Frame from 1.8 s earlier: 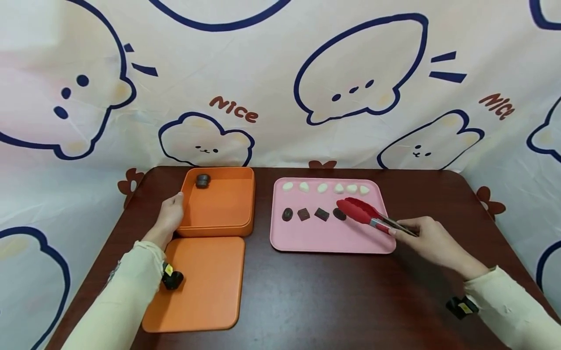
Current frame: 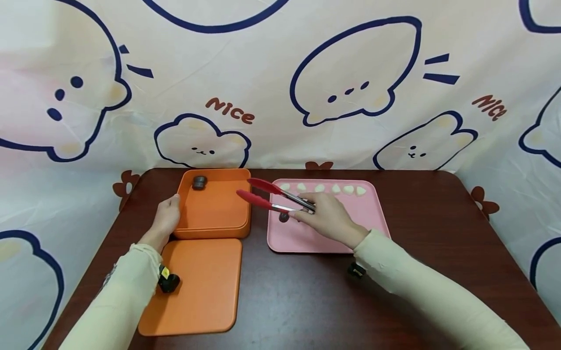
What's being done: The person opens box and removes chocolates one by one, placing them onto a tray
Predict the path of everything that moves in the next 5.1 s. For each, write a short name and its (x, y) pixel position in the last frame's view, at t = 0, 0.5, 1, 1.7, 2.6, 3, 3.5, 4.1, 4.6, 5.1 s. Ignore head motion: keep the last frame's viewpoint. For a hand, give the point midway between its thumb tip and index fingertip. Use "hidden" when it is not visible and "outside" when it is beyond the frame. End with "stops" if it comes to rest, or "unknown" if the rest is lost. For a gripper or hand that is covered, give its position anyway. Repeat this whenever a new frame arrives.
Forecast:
red-tipped metal tongs: (275, 197) (253, 194) (238, 190) (224, 189) (219, 192) (224, 195) (233, 198) (253, 203) (275, 207) (306, 212)
oval dark chocolate: (198, 185) (198, 185) (198, 185) (198, 185) (193, 185) (193, 186) (202, 188) (218, 190) (238, 191) (268, 193)
right hand: (285, 212) (263, 206) (247, 197) (231, 199) (227, 201) (235, 205) (247, 209) (268, 216) (288, 221) (317, 224)

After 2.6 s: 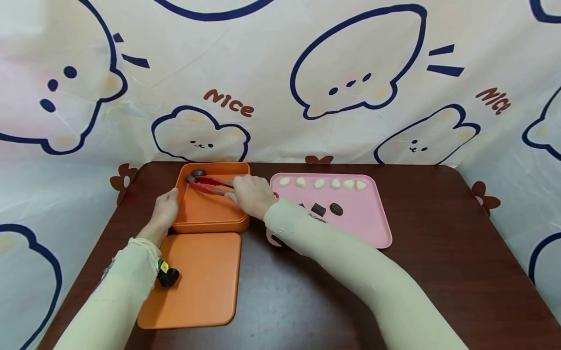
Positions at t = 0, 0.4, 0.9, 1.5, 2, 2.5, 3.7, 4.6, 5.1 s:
red-tipped metal tongs: (217, 187) (223, 189) (232, 193) (253, 198) (275, 202) (306, 207) (368, 216) (385, 225) (386, 222)
oval dark chocolate: (191, 180) (191, 180) (201, 182) (217, 185) (237, 185) (268, 188) (333, 194) (349, 205) (349, 205)
right hand: (226, 196) (234, 199) (247, 204) (267, 211) (288, 216) (317, 220) (379, 224) (396, 234) (397, 231)

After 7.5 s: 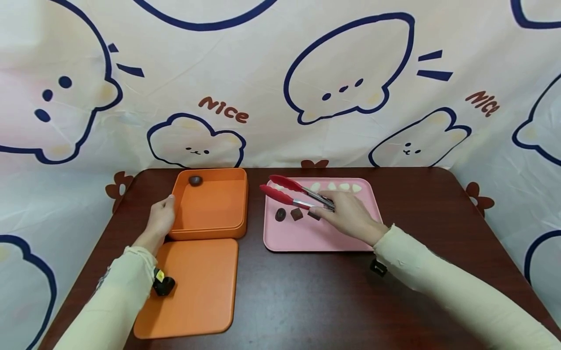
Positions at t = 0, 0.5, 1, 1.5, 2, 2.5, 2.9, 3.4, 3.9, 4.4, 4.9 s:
red-tipped metal tongs: (297, 194) (279, 191) (256, 189) (241, 186) (230, 185) (219, 184) (219, 186) (216, 188) (215, 189) (218, 192) (223, 195)
right hand: (306, 208) (286, 205) (266, 199) (251, 195) (239, 194) (226, 192) (223, 194) (221, 196) (223, 196) (230, 201) (235, 204)

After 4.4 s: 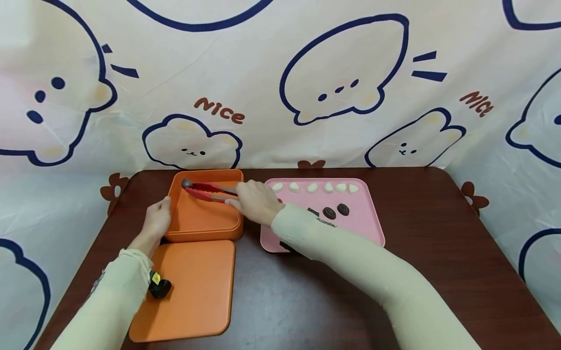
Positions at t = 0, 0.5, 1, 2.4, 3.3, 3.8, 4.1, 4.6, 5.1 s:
red-tipped metal tongs: (215, 193) (219, 196) (226, 201) (268, 208) (309, 213) (329, 217) (344, 220) (381, 222) (388, 232)
rounded dark chocolate: (187, 184) (189, 184) (195, 189) (233, 192) (270, 192) (291, 195) (308, 196) (347, 194) (355, 208)
right hand: (226, 202) (232, 205) (240, 211) (284, 224) (318, 222) (339, 228) (355, 229) (390, 230) (398, 241)

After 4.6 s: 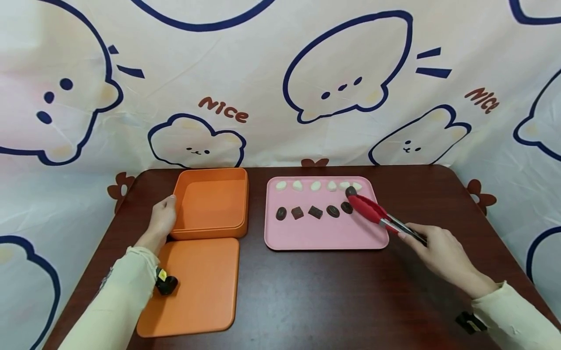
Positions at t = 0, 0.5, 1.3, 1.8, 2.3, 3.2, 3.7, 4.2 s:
red-tipped metal tongs: (385, 220) (392, 230) (396, 226) (398, 226) (403, 215) (412, 208) (413, 208) hidden
rounded dark chocolate: (351, 193) (358, 206) (358, 211) stops
right hand: (394, 228) (402, 239) (406, 235) (409, 237) (411, 230) (416, 223) (416, 224) unknown

